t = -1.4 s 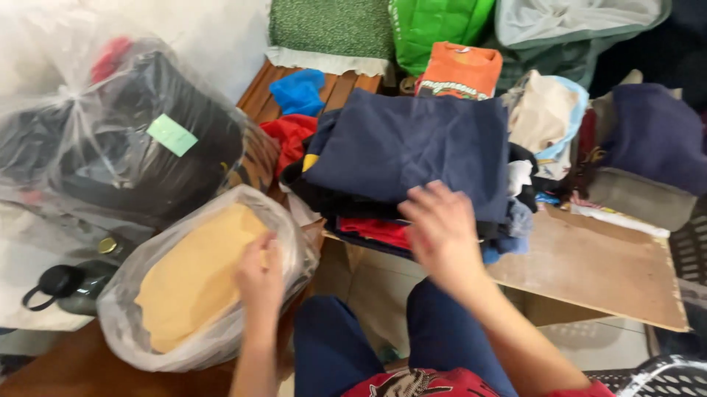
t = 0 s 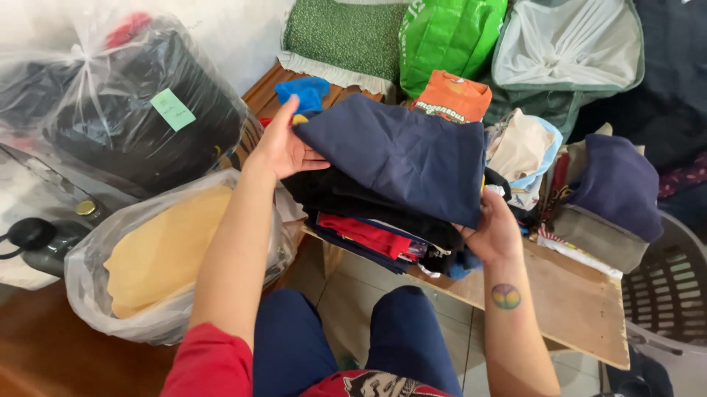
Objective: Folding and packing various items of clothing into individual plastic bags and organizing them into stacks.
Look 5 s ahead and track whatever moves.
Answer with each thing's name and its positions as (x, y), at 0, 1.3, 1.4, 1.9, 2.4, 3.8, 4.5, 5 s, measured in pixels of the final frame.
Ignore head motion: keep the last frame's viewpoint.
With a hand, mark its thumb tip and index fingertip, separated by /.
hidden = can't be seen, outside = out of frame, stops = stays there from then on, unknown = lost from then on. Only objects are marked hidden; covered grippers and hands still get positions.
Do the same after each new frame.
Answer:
folded navy garment with yellow patch: (398, 157) (141, 228) (170, 245) (179, 241) (172, 243) (184, 244) stops
folded black shorts: (370, 207) (370, 207) (370, 207) (370, 207) (370, 207) (370, 207) (400, 148) (398, 157)
left hand: (290, 91)/(328, 127) (60, 285)/(38, 268) (109, 299)/(92, 284) (109, 308)/(68, 295) (178, 237)/(171, 219) (186, 229)/(155, 198) (342, 164)/(351, 179) (351, 146)/(358, 158)
right hand: (488, 188)/(473, 189) (226, 198)/(221, 179) (244, 211)/(243, 189) (246, 211)/(243, 191) (183, 241)/(174, 220) (465, 200)/(469, 182) (471, 159)/(472, 145) (480, 180)/(475, 181)

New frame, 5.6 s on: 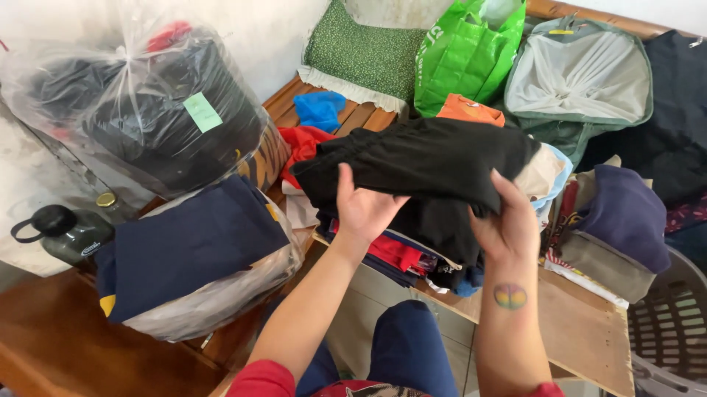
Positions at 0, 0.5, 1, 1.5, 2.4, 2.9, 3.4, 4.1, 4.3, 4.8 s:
folded black shorts: (425, 160) (442, 251) (338, 277) (176, 222) (198, 233) (204, 234) (207, 232) (198, 244) stops
folded black polo shirt: (425, 221) (425, 221) (425, 221) (425, 221) (425, 221) (425, 221) (425, 221) (425, 221) (406, 179) (422, 187)
left hand: (340, 159)/(381, 143) (366, 207)/(385, 219) (268, 282)/(274, 263) (85, 226)/(80, 234) (189, 207)/(181, 193) (185, 214)/(166, 200) (183, 215)/(160, 203) (315, 231)/(297, 215) (351, 243)/(349, 234) (421, 221)/(440, 237)
right hand: (495, 173)/(495, 159) (518, 275)/(503, 251) (411, 272)/(396, 244) (238, 193)/(237, 179) (180, 205)/(191, 191) (205, 214)/(221, 188) (280, 240)/(295, 222) (477, 243)/(473, 234) (481, 234)/(485, 227) (506, 207)/(500, 209)

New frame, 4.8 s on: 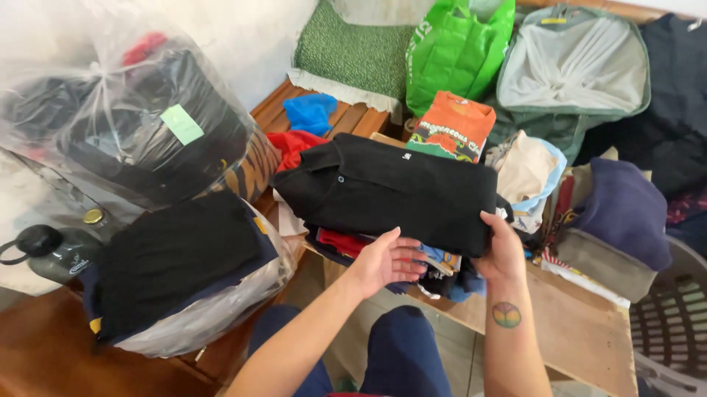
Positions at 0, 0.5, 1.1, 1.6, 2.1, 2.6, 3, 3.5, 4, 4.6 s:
folded black polo shirt: (392, 193) (395, 201) (396, 208) (392, 225) (182, 223) (170, 237) (151, 247) (155, 252) (157, 252) (163, 253)
open translucent plastic bag: (204, 303) (204, 303) (204, 303) (204, 303) (204, 303) (204, 303) (204, 303) (204, 303) (226, 293) (208, 290)
left hand: (397, 227)/(418, 242) (312, 182)/(331, 183) (280, 154)/(326, 176) (278, 225)/(286, 215) (48, 275)/(43, 266) (67, 273)/(61, 271) outside/(16, 295) (148, 227)/(141, 218) (181, 214)/(160, 200) (186, 219)/(165, 205)
right hand: (482, 209)/(476, 211) (484, 227)/(472, 224) (496, 226)/(475, 224) (492, 226)/(487, 204) (262, 174)/(266, 159) (238, 195)/(244, 182) (240, 200)/(246, 171) (169, 220)/(173, 199) (262, 224)/(255, 210) (220, 171)/(216, 157)

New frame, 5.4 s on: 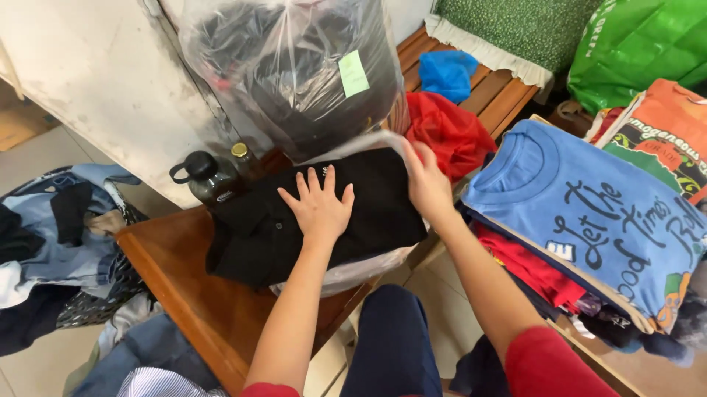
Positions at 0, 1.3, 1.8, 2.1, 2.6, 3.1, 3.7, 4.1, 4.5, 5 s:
folded black polo shirt: (320, 218) (314, 218) (320, 206) (317, 213) (330, 201) (328, 202) (323, 213) (316, 214) (323, 218) (330, 209)
open translucent plastic bag: (342, 243) (338, 244) (342, 229) (336, 231) (337, 226) (339, 223) (342, 221) (339, 217) (330, 220) (327, 224)
left hand: (351, 187)/(331, 170) (269, 287)/(271, 284) (254, 294)/(254, 291) (229, 288)/(223, 272) (247, 294)/(248, 289) (236, 254)/(235, 272) (236, 241)/(238, 237) (230, 215)/(231, 212) (219, 235)/(202, 226) (220, 258)/(226, 273)
right hand: (413, 172)/(402, 140) (429, 241)/(413, 228) (246, 258)/(230, 239) (255, 268)/(244, 247) (258, 253)/(265, 239) (263, 265)/(260, 235) (237, 258)/(238, 222) (248, 276)/(231, 231) (262, 263)/(256, 247) (253, 274)/(262, 242)

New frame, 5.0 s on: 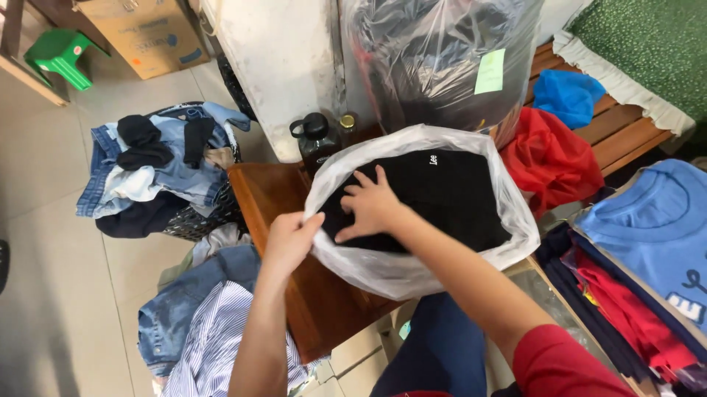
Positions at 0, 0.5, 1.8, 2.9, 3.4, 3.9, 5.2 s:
folded black polo shirt: (418, 202) (411, 204) (390, 182) (390, 182) (390, 182) hidden hidden
folded blue printed T-shirt: (657, 237) (657, 237) outside outside (652, 321) (417, 193) (417, 195)
open translucent plastic bag: (420, 215) (394, 219) stops
left hand: (318, 217)/(318, 232) (420, 189)/(413, 165) (667, 339)/(689, 338) (677, 211)/(683, 206) (535, 245)/(516, 210) (344, 192)/(332, 173) (444, 193)/(439, 166)
right hand: (339, 241)/(351, 214) (437, 186)/(449, 164) outside outside outside (505, 204)/(504, 185) (497, 176)/(514, 165)

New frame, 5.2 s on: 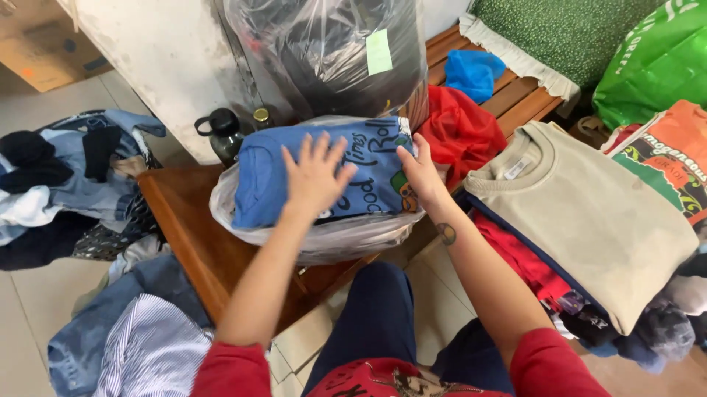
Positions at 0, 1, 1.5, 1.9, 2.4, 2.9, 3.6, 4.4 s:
folded blue printed T-shirt: (328, 173) (330, 174) (324, 194) stops
folded beige T-shirt: (585, 215) (585, 215) (664, 233) (705, 245) (685, 239) (659, 237) (681, 268) (330, 158)
left hand: (351, 168)/(344, 143) (362, 183)/(350, 150) (460, 208)/(475, 195) (589, 289)/(591, 299) (496, 164)/(501, 164) (530, 162)/(480, 152) (521, 159)/(530, 101) (236, 163)/(229, 132)
right hand: (397, 146)/(414, 135) (524, 238)/(521, 221) (625, 300)/(643, 290) (666, 287)/(649, 276) (649, 287)/(638, 284) (661, 285)/(636, 282) (695, 278)/(682, 264) (411, 151)/(416, 136)

